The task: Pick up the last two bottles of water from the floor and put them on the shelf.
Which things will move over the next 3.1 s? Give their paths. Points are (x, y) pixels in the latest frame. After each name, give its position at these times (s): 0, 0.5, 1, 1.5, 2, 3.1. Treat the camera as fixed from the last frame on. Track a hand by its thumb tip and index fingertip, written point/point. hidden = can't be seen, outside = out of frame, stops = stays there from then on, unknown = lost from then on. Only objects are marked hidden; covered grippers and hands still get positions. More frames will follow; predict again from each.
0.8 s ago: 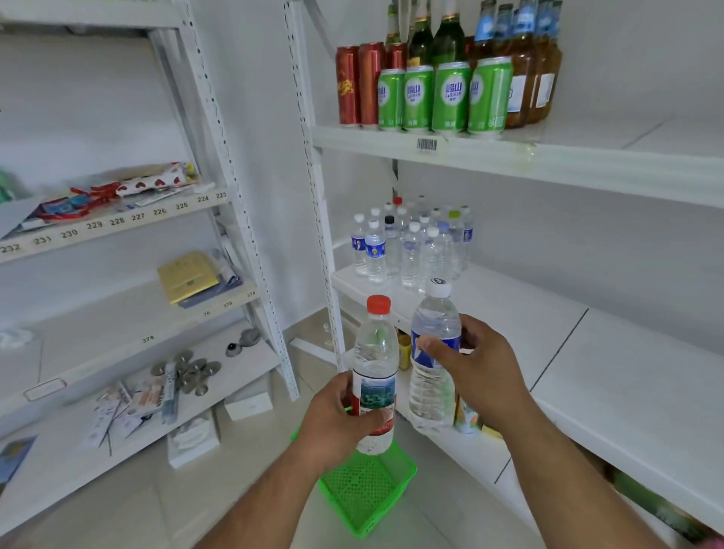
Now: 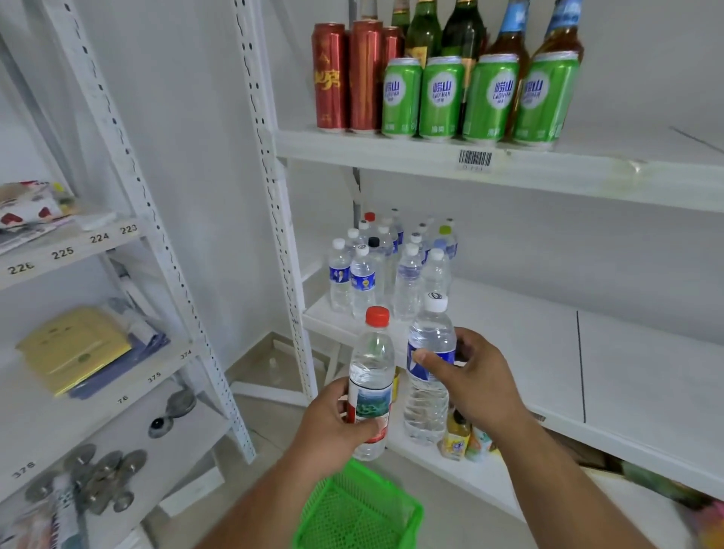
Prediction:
red-capped water bottle: (371, 385) (379, 344) (373, 316) (383, 302) (397, 295) (399, 299)
white-capped water bottle with blue label: (430, 369) (427, 329) (412, 311) (412, 296) (417, 292) (423, 298)
left hand: (383, 425)/(370, 383) (387, 376)/(380, 347) (372, 346)/(371, 322) (384, 327)/(381, 305) (401, 315)/(396, 297) (396, 321)/(390, 297)
right hand: (422, 351)/(430, 337) (421, 317)/(426, 305) (407, 301)/(419, 292) (407, 294)/(412, 285) (410, 294)/(421, 282) (415, 306)/(434, 291)

